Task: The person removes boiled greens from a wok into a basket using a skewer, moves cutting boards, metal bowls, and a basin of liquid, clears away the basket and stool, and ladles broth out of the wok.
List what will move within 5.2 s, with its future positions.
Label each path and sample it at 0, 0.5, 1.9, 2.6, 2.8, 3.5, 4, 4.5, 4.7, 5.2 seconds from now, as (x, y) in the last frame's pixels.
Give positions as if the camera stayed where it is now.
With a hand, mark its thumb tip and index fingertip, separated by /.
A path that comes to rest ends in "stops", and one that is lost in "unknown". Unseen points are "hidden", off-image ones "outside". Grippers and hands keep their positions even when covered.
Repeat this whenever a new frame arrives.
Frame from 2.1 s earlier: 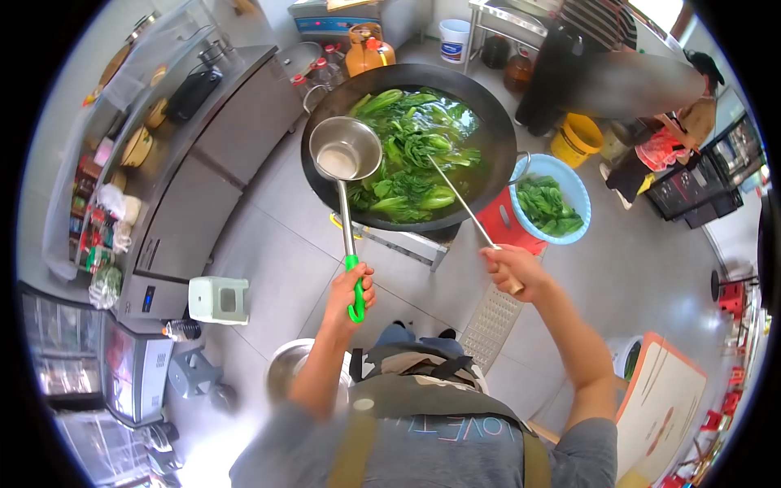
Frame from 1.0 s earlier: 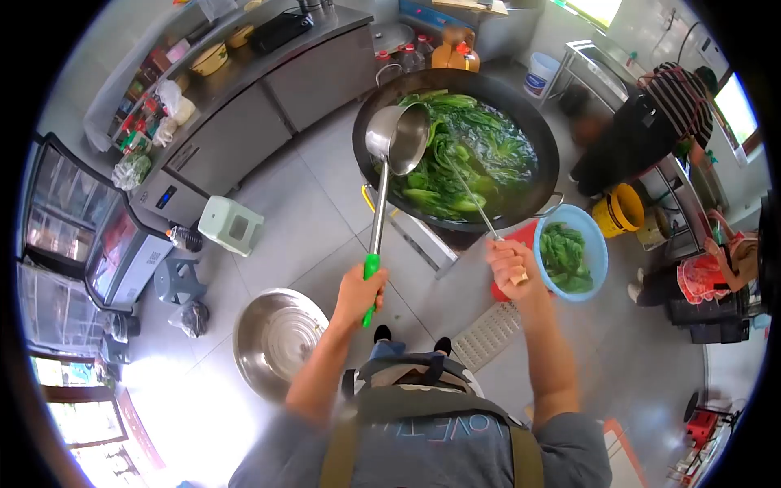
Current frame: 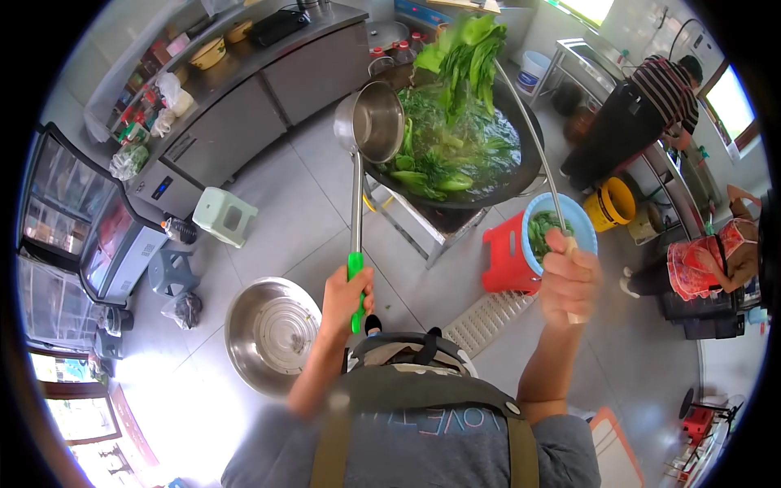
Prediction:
steel ladle with green handle: (358, 185) (366, 192) (418, 184) (410, 175) (409, 172) (338, 151) (308, 151) (305, 165) (310, 167) (351, 174)
long metal skewer with wooden handle: (550, 183) (540, 224) (569, 293) (575, 299) (577, 285) (505, 142) (449, 180) (434, 185) (458, 193) (537, 207)
bunch of boiled greens: (466, 59) (472, 124) (575, 237) (570, 241) hidden hidden hidden hidden hidden hidden
bunch of boiled greens: hidden hidden hidden hidden hidden hidden hidden (384, 106) (402, 108) (470, 97)
left hand: (369, 271)/(368, 279) (377, 276)/(373, 283) (412, 262)/(406, 271) (401, 253)/(397, 259) (395, 248)/(390, 256) (341, 237)/(340, 242) (311, 230)/(310, 235) (314, 245)/(312, 250) (321, 251)/(320, 257) (359, 257)/(354, 266)
right hand: (581, 251)/(570, 245) (566, 269)/(557, 267) (553, 331)/(556, 331) (561, 345)/(569, 338) (552, 334)/(555, 330) (515, 174)/(515, 175) (455, 188)/(452, 190) (452, 215)/(439, 199) (476, 234)/(464, 213) (556, 274)/(536, 242)

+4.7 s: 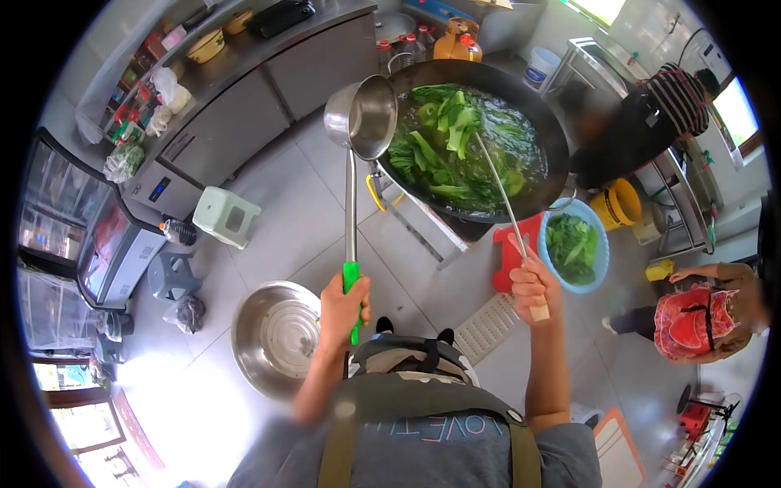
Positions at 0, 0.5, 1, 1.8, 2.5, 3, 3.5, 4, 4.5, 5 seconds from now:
steel ladle with green handle: (350, 183) (400, 194) (439, 194) (459, 191) (428, 172) (408, 160) (348, 166) (349, 170) (345, 172) (366, 177)
long metal skewer with wooden handle: (512, 218) (591, 240) (653, 280) (586, 298) (590, 303) (614, 240) (527, 223) (489, 229) (492, 219) (551, 226)
bunch of boiled greens: (455, 121) (537, 121) (616, 140) (590, 248) hidden hidden hidden hidden hidden hidden
bunch of boiled greens: hidden hidden hidden hidden hidden hidden hidden hidden (423, 130) (480, 121)
left hand: (366, 280)/(364, 285) (410, 286)/(404, 294) (443, 284)/(436, 293) (454, 272)/(448, 279) (426, 260)/(420, 266) (409, 249)/(403, 258) (360, 260)/(358, 267) (361, 259)/(356, 265) (361, 262)/(359, 268) (379, 271)/(376, 277)
right hand: (531, 263)/(516, 238) (605, 305)/(587, 273) (657, 338)/(643, 303) (586, 331)/(586, 324) (572, 343)/(574, 337) (589, 328)/(600, 313) (544, 269)/(539, 263) (500, 253)/(494, 250) (524, 256)/(498, 241) (580, 292)/(553, 264)

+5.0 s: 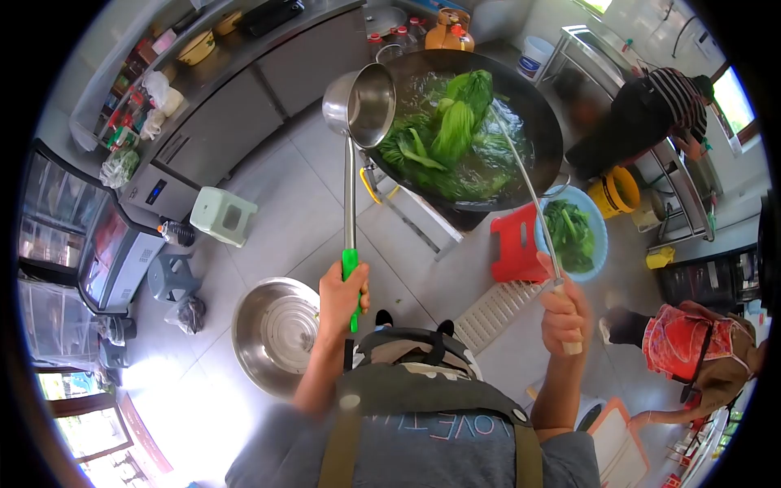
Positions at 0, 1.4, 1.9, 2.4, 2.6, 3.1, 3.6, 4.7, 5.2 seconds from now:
steel ladle with green handle: (349, 172) (440, 179) (437, 180) (429, 167) (435, 162) (442, 168) (429, 172) (339, 162) (364, 146)
long metal skewer with wooden handle: (541, 216) (605, 288) (587, 300) (597, 295) (600, 289) (605, 283) (595, 288) (471, 157) (469, 174)
bunch of boiled greens: (463, 110) (610, 231) (593, 242) (602, 231) (603, 233) (602, 229) hidden hidden hidden
left hand: (365, 267)/(363, 272) (437, 267)/(431, 273) (433, 266)/(428, 273) (423, 253)/(417, 261) (426, 246)/(419, 254) (432, 249)/(423, 257) (422, 257)/(415, 264) (355, 244)/(351, 255) (379, 224)/(374, 238)
right hand: (572, 285)/(544, 256) (598, 327)/(596, 317) (571, 350)/(580, 338) (574, 354)/(585, 344) (578, 347)/(589, 335) (587, 340)/(597, 328) (581, 343)/(591, 332) (480, 169)/(481, 175) (499, 197)/(474, 191)

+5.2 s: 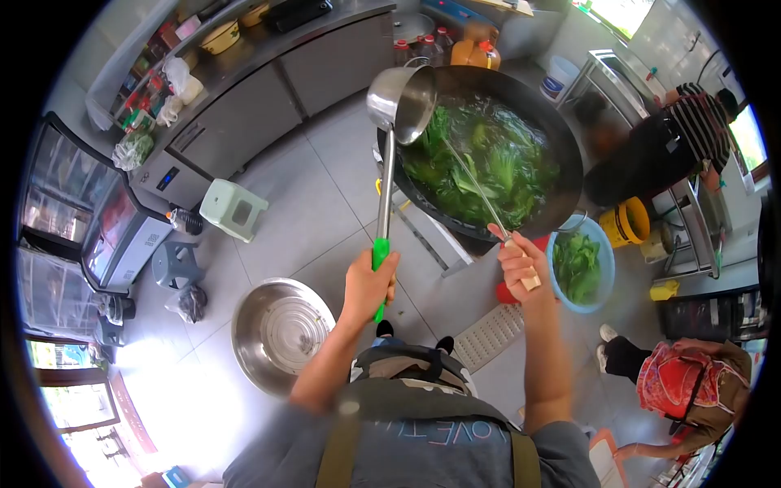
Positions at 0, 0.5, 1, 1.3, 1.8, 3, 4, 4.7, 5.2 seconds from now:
steel ladle with green handle: (387, 171) (390, 186) (446, 205) (458, 203) (472, 206) (398, 139) (426, 161) (486, 170) (475, 191)
long metal skewer with wooden handle: (491, 209) (551, 232) (624, 287) (656, 329) (592, 322) (510, 226) (514, 235) (577, 282) (651, 324)
bunch of boiled greens: (434, 129) (489, 111) (600, 187) (660, 221) (601, 267) hidden hidden hidden hidden
bunch of boiled greens: hidden hidden hidden hidden hidden hidden (466, 145) (545, 174) (647, 193)
left hand: (395, 255)/(389, 267) (399, 279)/(394, 290) (439, 291)/(431, 302) (448, 287)/(440, 296) (455, 286)/(447, 295) (400, 198)/(388, 208) (419, 241)/(404, 247) (469, 266)/(456, 267) (458, 278)/(448, 290)
right hand: (518, 236)/(493, 227) (574, 286)/(550, 264) (628, 357)/(616, 334) (646, 387)/(642, 365) (577, 375)/(588, 361) (505, 258)/(502, 254) (536, 273)/(516, 253) (591, 327)/(575, 302) (647, 380)/(640, 350)

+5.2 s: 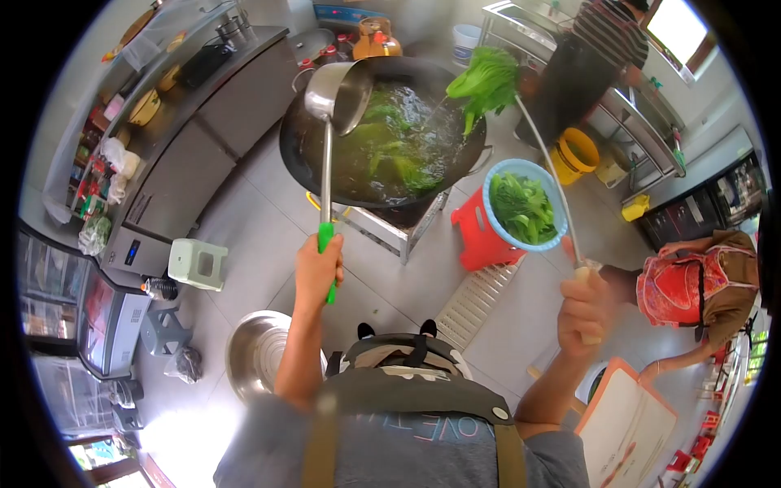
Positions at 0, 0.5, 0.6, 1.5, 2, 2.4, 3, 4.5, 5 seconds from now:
steel ladle with green handle: (327, 157) (332, 166) (333, 168) (283, 172) (249, 180) (250, 182) (297, 189) (273, 186) (254, 186)
long metal skewer with wooden handle: (566, 210) (560, 240) (546, 247) (484, 178) (383, 183) (372, 177) (465, 206) (435, 185) (408, 191)
bunch of boiled greens: (486, 82) (544, 178) (532, 202) hidden hidden hidden hidden hidden hidden
bunch of boiled greens: hidden hidden hidden hidden (358, 134) (324, 112) (409, 118) (500, 195) (500, 195)
left hand: (339, 237)/(336, 251) (341, 245)/(338, 258) (343, 245)/(339, 259) (301, 239)/(299, 253) (268, 246)/(269, 258) (267, 247)/(269, 260) (309, 255)/(307, 268) (292, 251)/(291, 264) (275, 249)/(275, 263)
right hand: (594, 275)/(567, 244) (560, 281)/(560, 273) (546, 292)/(550, 280) (501, 238)/(506, 219) (402, 198)/(397, 198) (404, 203)/(384, 193) (498, 245)/(472, 228) (450, 225)/(455, 210) (452, 216)/(431, 211)

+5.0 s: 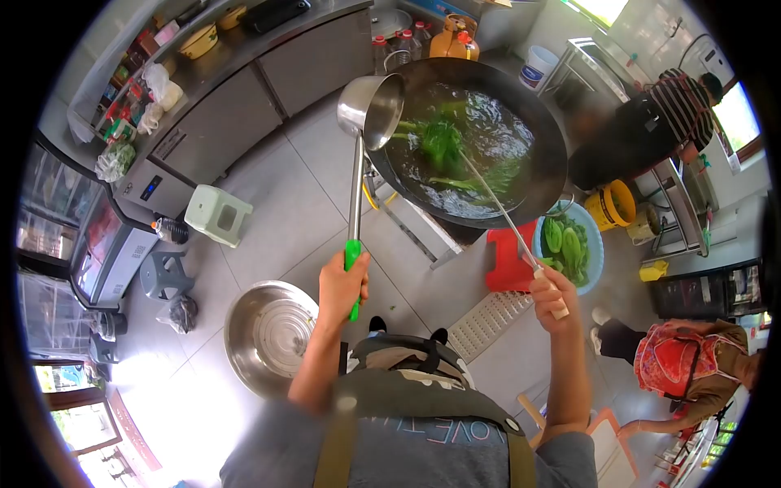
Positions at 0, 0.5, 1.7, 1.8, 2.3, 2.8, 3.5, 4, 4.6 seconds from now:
steel ladle with green handle: (356, 173) (348, 169) (448, 190) (449, 194) (445, 189) (433, 182) (345, 167) (335, 161) (337, 162)
long metal skewer with wooden handle: (515, 229) (545, 202) (586, 305) (583, 300) (599, 314) (618, 284) (482, 162) (507, 170) (496, 223)
bunch of boiled greens: (441, 139) (474, 105) (597, 244) (592, 253) hidden hidden hidden hidden hidden
bunch of boiled greens: hidden hidden hidden hidden hidden hidden (471, 104) (438, 81) (473, 149)
left hand: (367, 255)/(362, 270) (361, 254)/(355, 270) (434, 273)/(425, 284) (434, 275)/(425, 285) (431, 271)/(421, 283) (425, 264)/(416, 275) (351, 259)/(346, 271) (337, 245)/(332, 258) (336, 244)/(333, 254)
right hand: (550, 269)/(532, 256) (574, 256)/(553, 237) (575, 346)/(579, 337) (569, 345)/(577, 334) (574, 366)/(586, 354) (594, 351)/(605, 336) (484, 173)/(483, 175) (542, 224)/(524, 207) (500, 260)/(504, 248)

